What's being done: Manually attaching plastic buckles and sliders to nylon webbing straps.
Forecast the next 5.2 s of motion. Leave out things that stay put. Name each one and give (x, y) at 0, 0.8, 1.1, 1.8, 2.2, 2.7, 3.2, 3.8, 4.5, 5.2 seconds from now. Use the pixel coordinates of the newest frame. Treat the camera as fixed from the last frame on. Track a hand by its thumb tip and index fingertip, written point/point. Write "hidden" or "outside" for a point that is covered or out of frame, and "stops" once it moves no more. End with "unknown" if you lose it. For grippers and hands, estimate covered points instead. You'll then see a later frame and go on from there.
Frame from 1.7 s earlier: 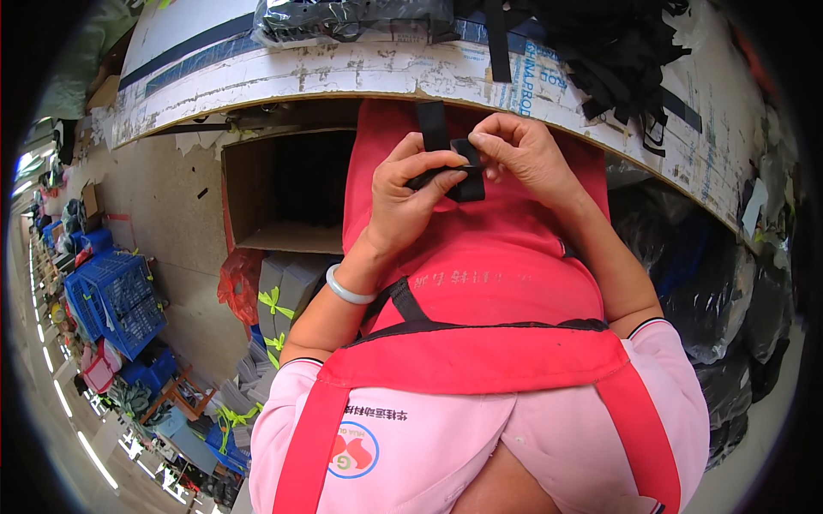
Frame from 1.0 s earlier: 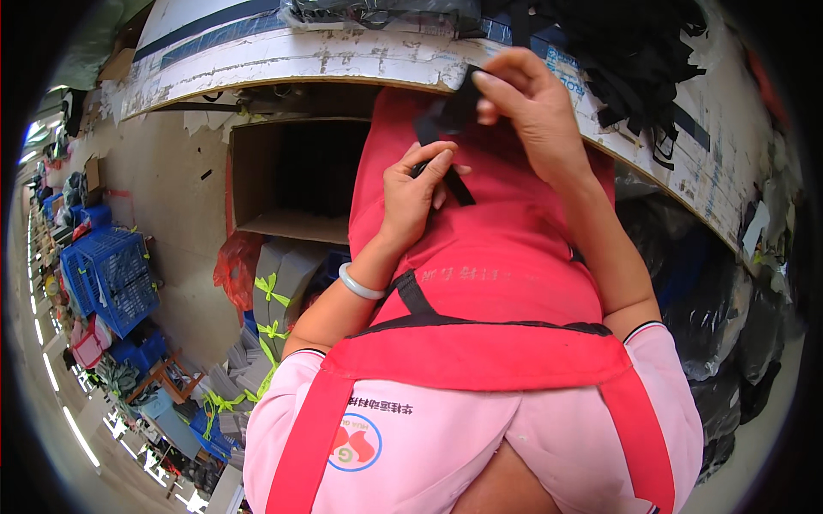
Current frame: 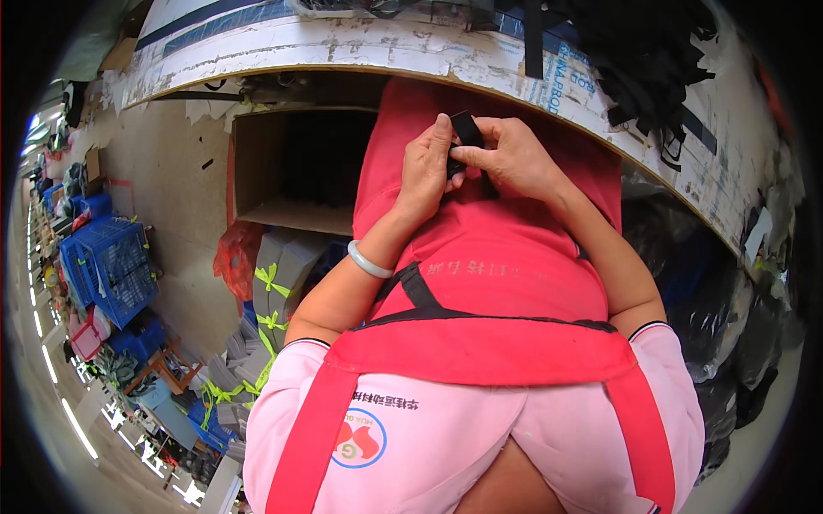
black webbing strap: (468, 134) (478, 124) (498, 145) (484, 164) (478, 153) (477, 150) (478, 155) (461, 160) (476, 127) (448, 159)
black plastic buckle: hidden (457, 114) (437, 119) (467, 125) (464, 124) (466, 117) (468, 127) (469, 134) (473, 153) (455, 150)
left hand: (442, 117)/(469, 131) (457, 122)/(459, 119) (453, 119)/(450, 116) (464, 136)/(464, 126) (463, 140)/(458, 133) (455, 122)/(461, 125) (458, 131)/(459, 122) (453, 142)/(455, 136) (450, 153)/(458, 149) (460, 165)/(452, 117)
right hand: (458, 149)/(454, 151) (472, 129)/(465, 127) (496, 113)/(487, 121) (488, 122)/(479, 132) (481, 119)/(477, 126) (480, 133)/(480, 123) (479, 139)/(491, 155) (485, 131)/(479, 146) (488, 108)/(483, 109) (466, 147)/(467, 149)

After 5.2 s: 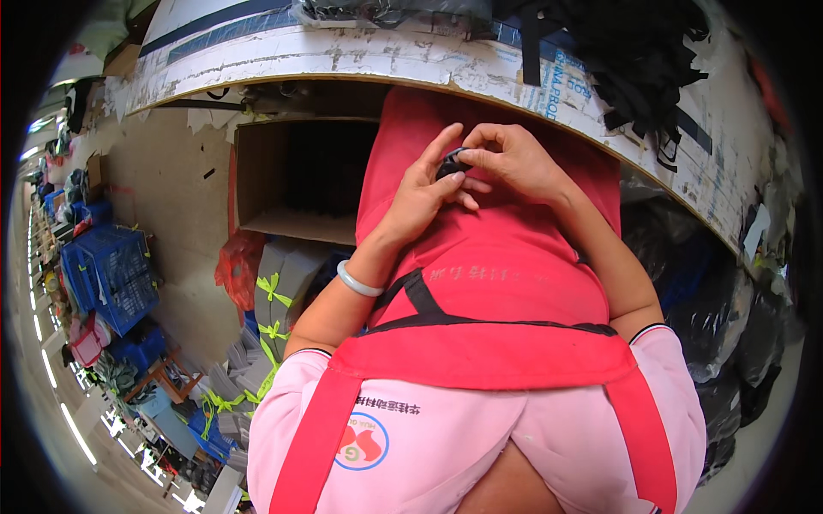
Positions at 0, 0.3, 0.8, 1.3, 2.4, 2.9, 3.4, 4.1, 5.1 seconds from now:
black webbing strap: (531, 49) (531, 49) (529, 58) (511, 128) (491, 126) (492, 137) (485, 125) (500, 147) hidden
black plastic buckle: hidden (469, 162) (469, 147) (462, 116) (485, 116) (481, 114) (489, 128) (500, 170) hidden
left hand: (460, 173)/(453, 126) (460, 165)/(467, 141) (461, 145)/(467, 150) (456, 126)/(465, 142) (473, 129)/(477, 120) (473, 118)/(476, 114) (475, 137)/(483, 124) (489, 174)/(497, 164) (470, 187)/(484, 155)
right hand: (466, 155)/(467, 158) (476, 156)/(468, 162) (534, 103)/(535, 74) (518, 129)/(510, 123) (499, 117)/(492, 117) (502, 136)/(508, 151) (509, 122)/(502, 128) (510, 123)/(509, 118) (522, 23)/(527, 7)

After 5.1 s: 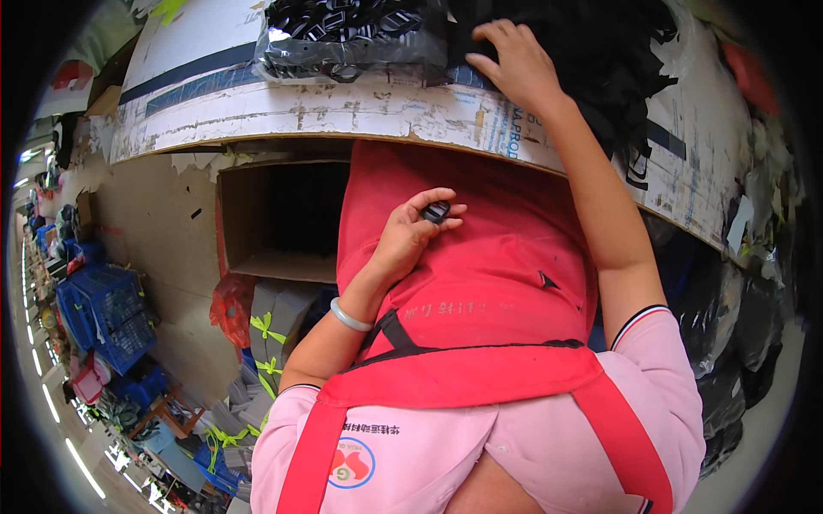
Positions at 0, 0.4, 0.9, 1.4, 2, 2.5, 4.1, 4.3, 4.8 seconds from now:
black plastic buckle: (436, 212) (439, 201) (427, 189) (428, 187) (423, 170) (429, 174) (434, 175) (439, 180) (441, 185)
black webbing strap: hidden (467, 132) (459, 139) (447, 175) (466, 211) (470, 215) (448, 202) (448, 202) (442, 198)
left hand: (438, 229)/(450, 195) (445, 202)/(457, 189) (443, 197)/(441, 195) (437, 189)/(434, 187) (428, 187)/(426, 175) (434, 194)/(436, 183) (426, 180)/(430, 172) (430, 188)/(432, 176) (430, 193)/(435, 184)
right hand: (479, 55)/(482, 37) (484, 145)/(482, 118) (477, 136)/(470, 124) (453, 181)/(452, 171) (456, 192)/(455, 202) (455, 189)/(455, 202) (457, 203)/(467, 215) (451, 202)/(464, 213) (457, 183)/(457, 191)

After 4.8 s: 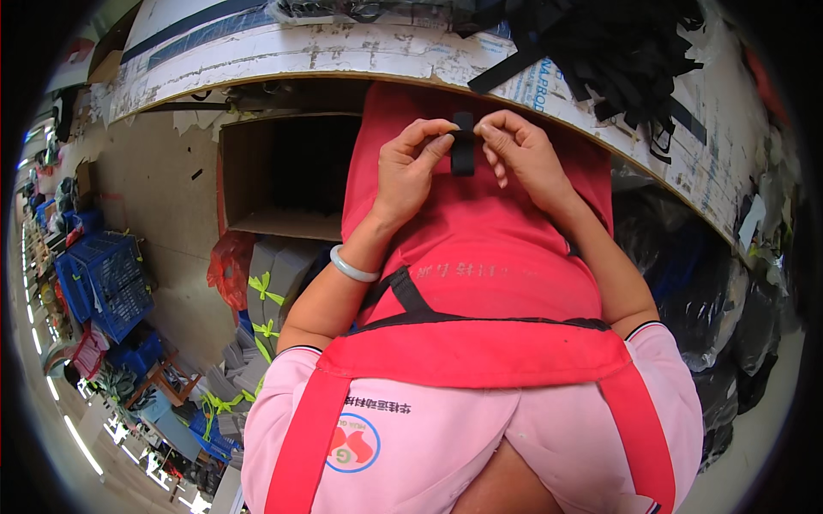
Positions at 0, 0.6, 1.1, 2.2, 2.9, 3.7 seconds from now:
black plastic buckle: (463, 134) (471, 165) hidden hidden hidden hidden
black webbing strap: (463, 146) (471, 167) hidden hidden hidden hidden
left hand: (451, 141)/(456, 132) (458, 168)/(467, 160) (320, 178)/(311, 148) (713, 292)/(708, 286) (725, 327)/(727, 317) outside
right hand: (480, 132)/(479, 141) (485, 137)/(486, 135) (432, 168)/(428, 164) (521, 168)/(516, 162) (519, 154)/(514, 152) (507, 165)/(503, 159)

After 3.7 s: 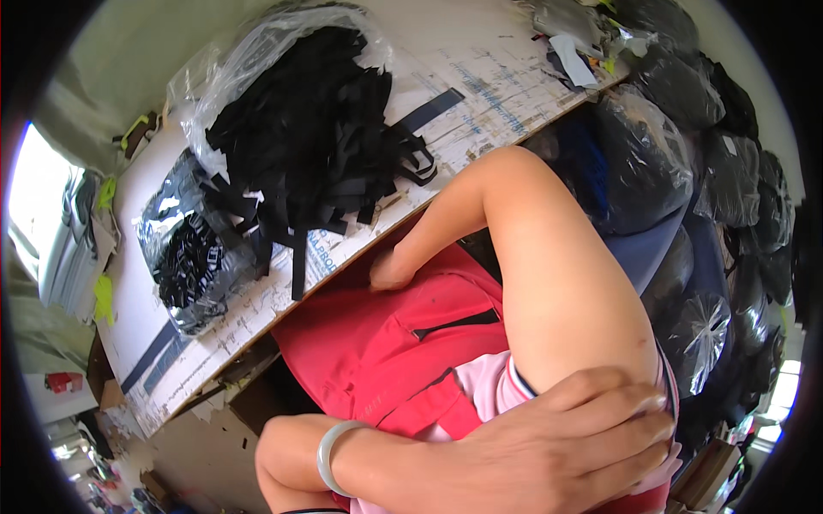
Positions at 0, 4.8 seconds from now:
left hand: (620, 513)/(672, 473) (626, 463)/(639, 425)

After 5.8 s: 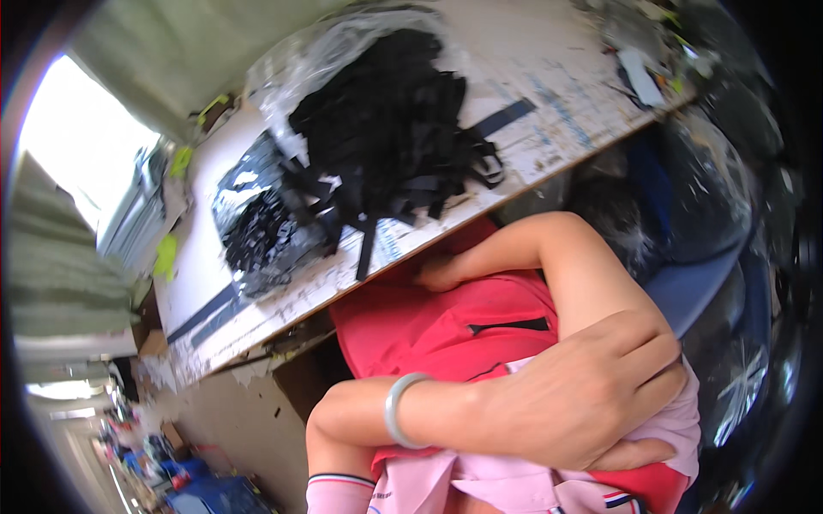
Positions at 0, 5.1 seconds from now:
left hand: (652, 439)/(671, 366) (673, 270)/(684, 261)

